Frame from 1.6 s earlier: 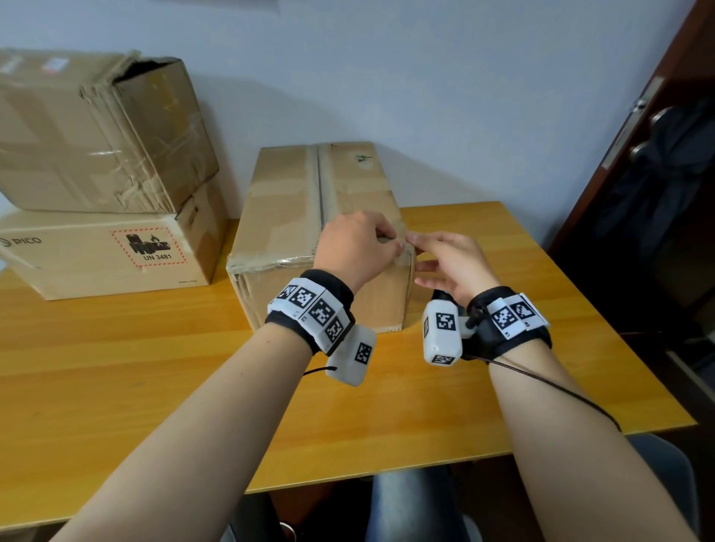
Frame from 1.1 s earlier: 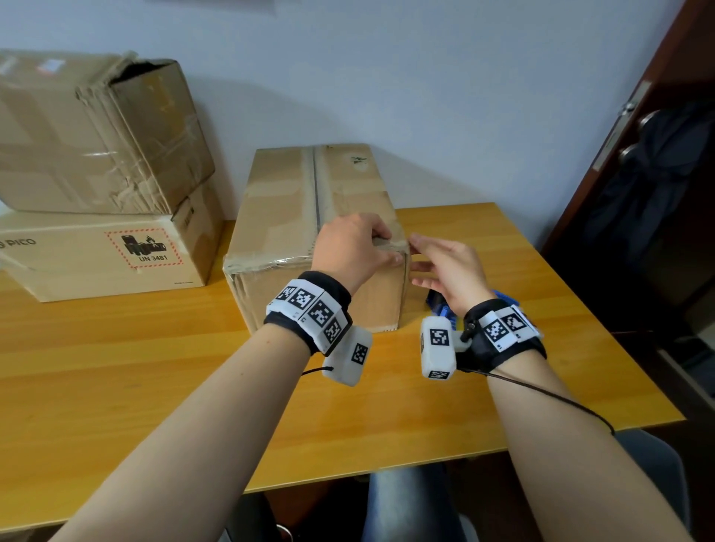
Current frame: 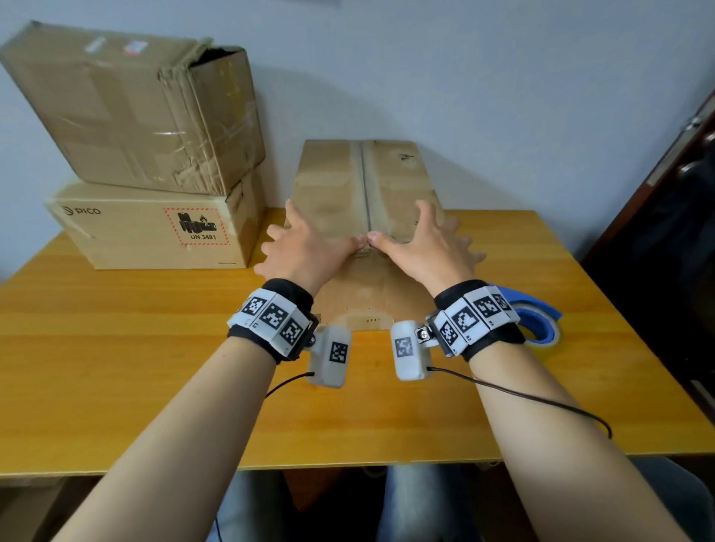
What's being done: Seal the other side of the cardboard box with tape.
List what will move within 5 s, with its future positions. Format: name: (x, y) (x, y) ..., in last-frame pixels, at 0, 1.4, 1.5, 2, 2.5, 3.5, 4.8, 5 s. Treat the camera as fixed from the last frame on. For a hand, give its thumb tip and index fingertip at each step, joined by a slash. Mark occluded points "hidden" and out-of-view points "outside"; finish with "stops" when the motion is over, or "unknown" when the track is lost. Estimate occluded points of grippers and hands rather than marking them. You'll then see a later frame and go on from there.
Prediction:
left hand: (367, 234)/(285, 203) (303, 220)/(282, 219) (299, 220)/(283, 219) (298, 221)/(298, 220) (295, 221)/(294, 221) (362, 262)/(344, 232) (392, 246)/(390, 241) (393, 244)/(390, 239)
right hand: (370, 231)/(420, 204) (447, 228)/(451, 216) (451, 229)/(451, 218) (471, 243)/(463, 232) (483, 240)/(466, 230) (398, 262)/(402, 233) (392, 255)/(395, 243) (418, 254)/(419, 238)

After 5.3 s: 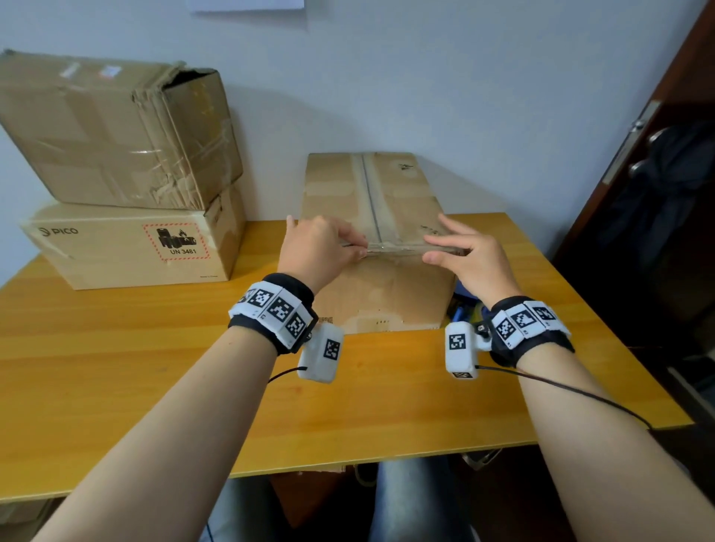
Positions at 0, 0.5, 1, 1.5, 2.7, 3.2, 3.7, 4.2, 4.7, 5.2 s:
taped cardboard box with red KANS lettering: (373, 236) (373, 236) (373, 236) (373, 236) (373, 236) (373, 236) (371, 233) (347, 192) (349, 181) (351, 202)
left hand: (363, 242)/(365, 242) (416, 246)/(421, 237) (422, 248)/(420, 236) (412, 248)/(415, 236) (324, 257)/(319, 241) (301, 240)/(311, 229) (299, 248)/(312, 252) (264, 283)/(271, 239) (259, 296)/(264, 285) (274, 284)/(261, 268)
right hand: (425, 257)/(425, 235) (433, 255)/(434, 236) (459, 255)/(453, 243) (418, 257)/(413, 238) (432, 254)/(435, 245) (450, 243)/(447, 234) (435, 235)/(440, 226) (433, 260)/(437, 218) (405, 272)/(421, 232) (383, 286)/(407, 262)

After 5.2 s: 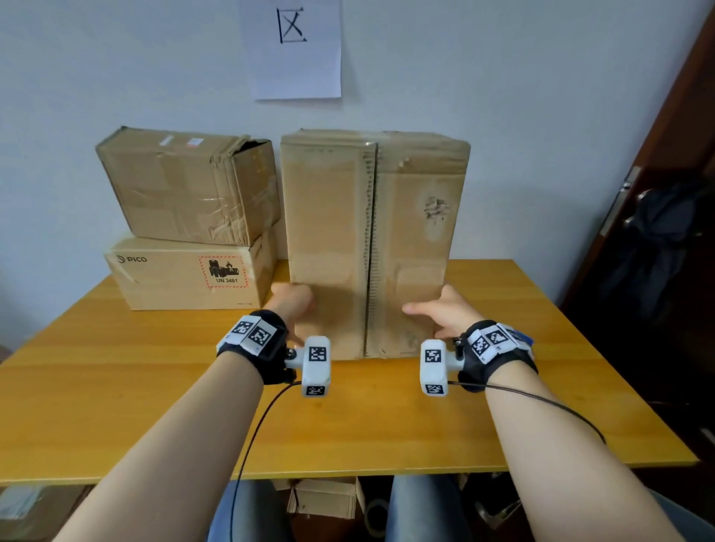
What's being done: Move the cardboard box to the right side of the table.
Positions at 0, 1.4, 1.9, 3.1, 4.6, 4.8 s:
taped cardboard box with red KANS lettering: (372, 242) (383, 228) (368, 252) (354, 259) (344, 276) (351, 283)
left hand: (306, 305)/(295, 293) (395, 184)/(373, 141) (435, 233)/(418, 210) (362, 231)/(327, 224) (392, 264)/(394, 258) (360, 271)/(372, 268)
right hand: (397, 312)/(418, 294) (452, 211)/(476, 220) (433, 240)/(442, 234) (437, 222)/(445, 226) (410, 244)/(403, 255) (413, 256)/(413, 255)

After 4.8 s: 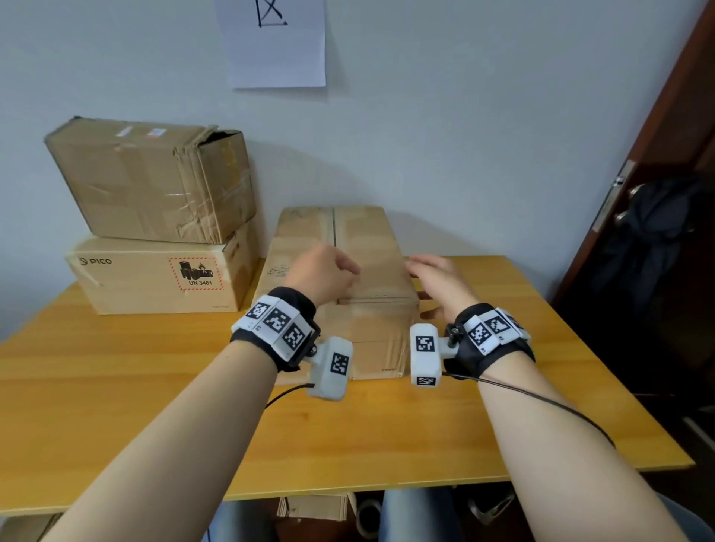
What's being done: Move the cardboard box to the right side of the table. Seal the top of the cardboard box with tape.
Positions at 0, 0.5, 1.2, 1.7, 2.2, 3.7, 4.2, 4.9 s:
taped cardboard box with red KANS lettering: (337, 288) (356, 288) (373, 281) stops
blue tape dispenser: hidden hidden (481, 339) (494, 286) (438, 210) (408, 224) (409, 240) (456, 255)
left hand: (347, 275)/(361, 272) (341, 286)/(314, 271) (412, 284)/(410, 282) (406, 277)/(410, 283) (393, 200)/(399, 227) (354, 232)/(353, 239) (349, 248)/(346, 254) (328, 252)/(326, 263)
right hand: (404, 257)/(404, 256) (405, 285)/(418, 280) (492, 342)/(493, 340) (503, 311)/(507, 300) (456, 224)/(467, 202) (446, 228)/(453, 194) (445, 242)/(445, 228) (494, 264)/(492, 243)

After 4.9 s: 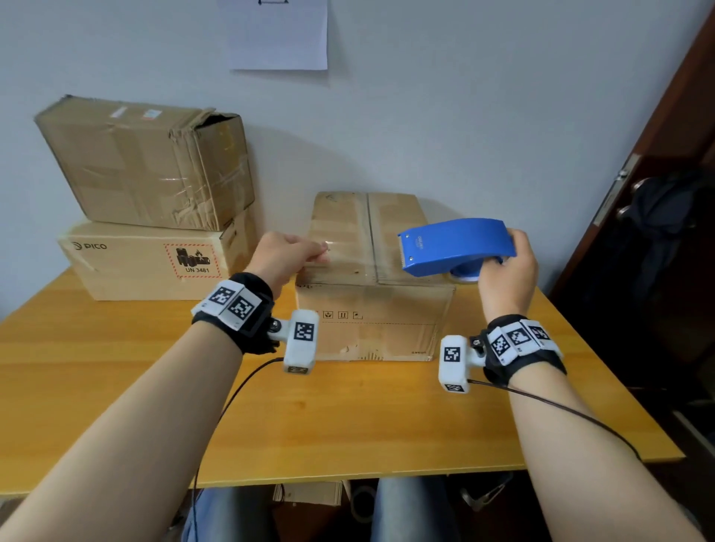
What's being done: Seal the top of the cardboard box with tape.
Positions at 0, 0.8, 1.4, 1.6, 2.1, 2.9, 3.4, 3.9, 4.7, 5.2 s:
blue tape dispenser: (457, 247) (465, 254) (495, 265) (494, 266) (497, 274) (513, 282) (512, 285) (503, 285) (513, 288) (510, 284)
left hand: (327, 242)/(325, 252) (330, 250)/(324, 263) (301, 245)/(300, 264) (298, 246)/(297, 266) (300, 256)/(302, 273) (280, 263)/(283, 277) (281, 268)/(282, 276) (271, 264)/(272, 269) (272, 262)/(275, 270) (273, 268)/(255, 271)
right hand: (495, 256)/(494, 235) (501, 263)/(503, 243) (531, 273)/(534, 256) (527, 273)/(530, 258) (532, 286)/(535, 269) (542, 295)/(550, 275) (538, 298)/(549, 277) (529, 298)/(537, 279) (527, 306)/(535, 288) (542, 300)/(548, 278)

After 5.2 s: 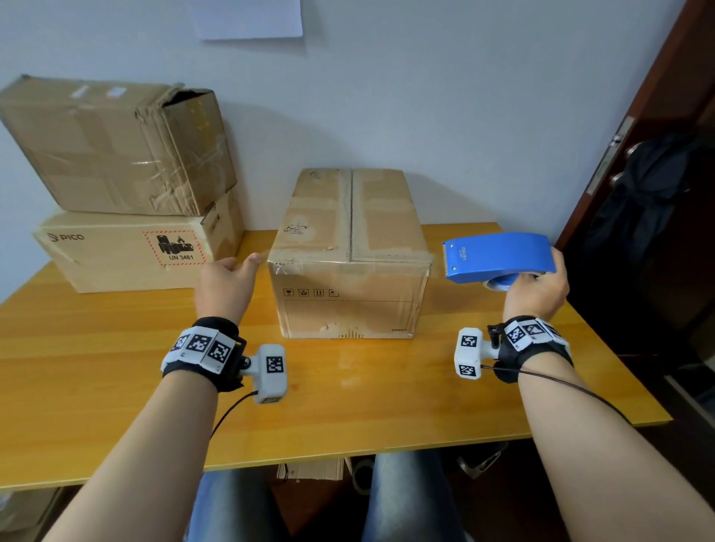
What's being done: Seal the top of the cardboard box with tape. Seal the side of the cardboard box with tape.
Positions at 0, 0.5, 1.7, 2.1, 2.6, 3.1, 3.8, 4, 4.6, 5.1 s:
blue tape dispenser: (499, 257) (503, 256) (491, 240) (490, 239) (507, 269) (487, 320) (495, 319) stops
left hand: (254, 251)/(237, 255) (422, 253)/(443, 247) (438, 259)/(449, 259) (434, 260)/(449, 261) (465, 291)/(473, 268) (457, 283)/(476, 236) (333, 248)/(301, 222) (336, 253)/(291, 233) (338, 252)/(268, 223) (326, 253)/(260, 228)
right hand: (532, 272)/(537, 249) (545, 270)/(544, 243) (544, 234)/(513, 197) (541, 227)/(505, 196) (558, 255)/(519, 234) (530, 320)/(528, 319) (384, 231)/(386, 235) (349, 248)/(375, 256) (333, 253)/(371, 243) (332, 256)/(370, 241)

